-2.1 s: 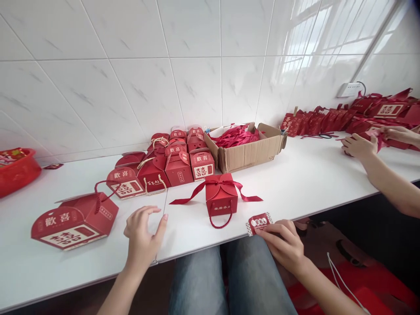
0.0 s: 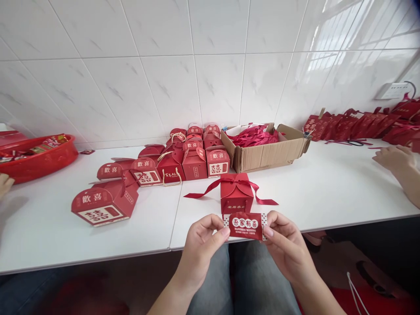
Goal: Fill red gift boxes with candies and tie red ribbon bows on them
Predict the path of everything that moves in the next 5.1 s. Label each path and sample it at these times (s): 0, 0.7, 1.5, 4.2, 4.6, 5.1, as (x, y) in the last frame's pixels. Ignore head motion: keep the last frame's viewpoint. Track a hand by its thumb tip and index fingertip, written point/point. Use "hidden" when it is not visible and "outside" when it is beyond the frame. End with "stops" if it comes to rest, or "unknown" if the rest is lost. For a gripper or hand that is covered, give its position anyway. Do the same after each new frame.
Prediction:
left hand: (229, 227)/(223, 237) (229, 224)/(223, 233) (228, 222)/(224, 232) (218, 196)/(225, 194) (219, 176)/(221, 177) (219, 173)/(222, 184)
right hand: (265, 228)/(267, 231) (264, 226)/(267, 231) (263, 222)/(268, 230) (269, 213)/(259, 223) (262, 185)/(252, 184) (262, 173)/(263, 177)

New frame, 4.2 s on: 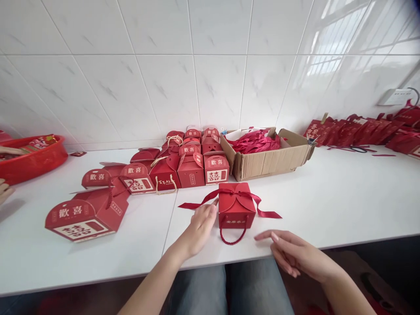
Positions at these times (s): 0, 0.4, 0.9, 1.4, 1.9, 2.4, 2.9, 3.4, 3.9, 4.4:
red satin ribbon: (235, 193) (235, 191) (234, 193) (234, 195) (239, 197) (248, 188) (240, 188) (240, 185) (238, 187) (235, 193)
left hand: (216, 211)/(224, 207) (218, 188)/(220, 189) (218, 186)/(221, 197) (209, 185)/(215, 192) (233, 195)/(232, 195) (241, 203)/(238, 201) (231, 181)/(232, 180) (233, 180)/(236, 178) (234, 182)/(234, 182) (222, 188)/(216, 186)
right hand: (274, 232)/(262, 242) (266, 199)/(254, 196) (266, 186)/(267, 191) (269, 191)/(266, 191) (252, 190)/(247, 202) (275, 185)/(266, 185) (253, 194)/(255, 200) (244, 189)/(243, 194) (236, 188)/(238, 185) (239, 193)/(237, 194)

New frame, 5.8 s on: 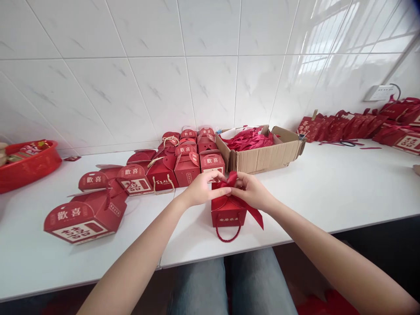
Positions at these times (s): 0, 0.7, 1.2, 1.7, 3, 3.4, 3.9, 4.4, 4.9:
red satin ribbon: (230, 183) (228, 183) (226, 187) (227, 187) (227, 187) (228, 187) (226, 191) (226, 191) (225, 195)
left hand: (229, 191)/(227, 185) (228, 191)/(219, 192) (227, 190)/(221, 189) (226, 187)/(224, 188) (220, 188)/(223, 193) (220, 190)/(225, 190) (217, 187)/(220, 190) (221, 191)/(223, 191) (225, 190)/(218, 191)
right hand: (226, 189)/(229, 187) (230, 182)/(241, 184) (225, 191)/(225, 189) (227, 188)/(226, 194) (234, 193)/(237, 190) (226, 181)/(225, 178) (235, 189)/(225, 195) (239, 191)/(222, 195) (240, 193)/(221, 198)

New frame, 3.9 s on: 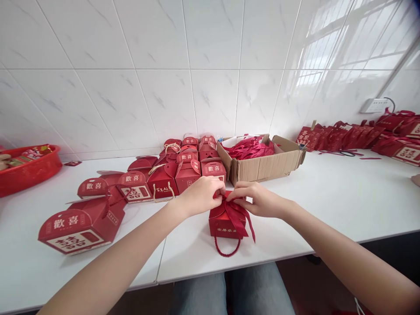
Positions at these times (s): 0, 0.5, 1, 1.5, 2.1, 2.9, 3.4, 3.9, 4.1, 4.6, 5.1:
left hand: (220, 197)/(222, 200) (223, 201)/(226, 201) (227, 200)/(220, 201) (226, 196)/(215, 197) (230, 202)/(211, 198) (224, 200)/(208, 202) (231, 200)/(212, 200) (232, 206)/(214, 203) (230, 207)/(216, 202) (232, 207)/(213, 210) (229, 202)/(216, 209)
right hand: (238, 199)/(227, 205) (241, 201)/(224, 205) (242, 203)/(224, 208) (243, 205)/(223, 205) (239, 202)/(234, 206) (243, 201)/(237, 204) (239, 191)/(242, 197) (239, 193)/(242, 199) stops

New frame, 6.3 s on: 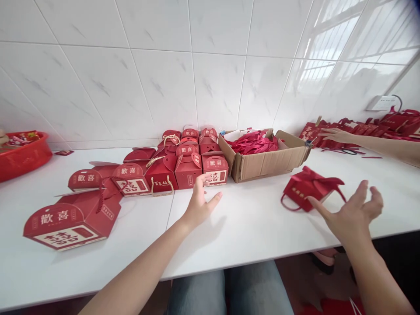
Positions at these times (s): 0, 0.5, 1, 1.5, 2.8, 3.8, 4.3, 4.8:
red gift box with round gold emblem: (307, 191) (339, 171) stops
red satin ribbon: (318, 180) (344, 159) stops
red gift box with double-happiness panel: (73, 220) (73, 220) (92, 220) (225, 223) (234, 225) (236, 234) (234, 227) (230, 214)
right hand: (309, 197)/(362, 181) (293, 209)/(311, 192) (299, 210)/(312, 195) (232, 250)/(234, 188) (251, 240)/(246, 211) (250, 268)/(251, 209) (250, 250)/(251, 213) (241, 220)/(240, 193)

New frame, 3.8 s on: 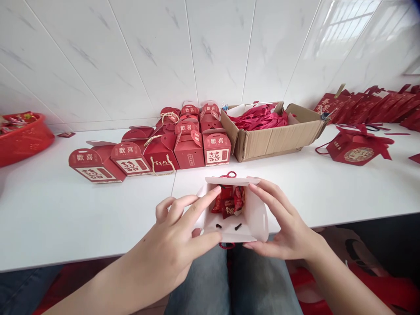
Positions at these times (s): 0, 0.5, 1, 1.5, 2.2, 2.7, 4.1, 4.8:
red gift box with double-happiness panel: (232, 211) (231, 205) (227, 191) (227, 193) (218, 178) (216, 177) (217, 178) (218, 187)
red satin ribbon: hidden hidden hidden hidden (253, 113) (344, 167) (258, 198) (268, 197)
left hand: (190, 232)/(218, 235) (196, 222)/(213, 216) (216, 192)/(221, 187) (222, 178)/(214, 152) (222, 170)/(221, 159) (219, 169)/(218, 159) (220, 178)/(218, 153) (220, 186)/(219, 160)
right hand: (247, 243)/(251, 186) (248, 226)/(250, 190) (240, 197)/(240, 170) (230, 187)/(234, 176) (261, 120)/(255, 119) (366, 152)/(374, 138) (237, 169)/(244, 169) (239, 174)/(241, 169)

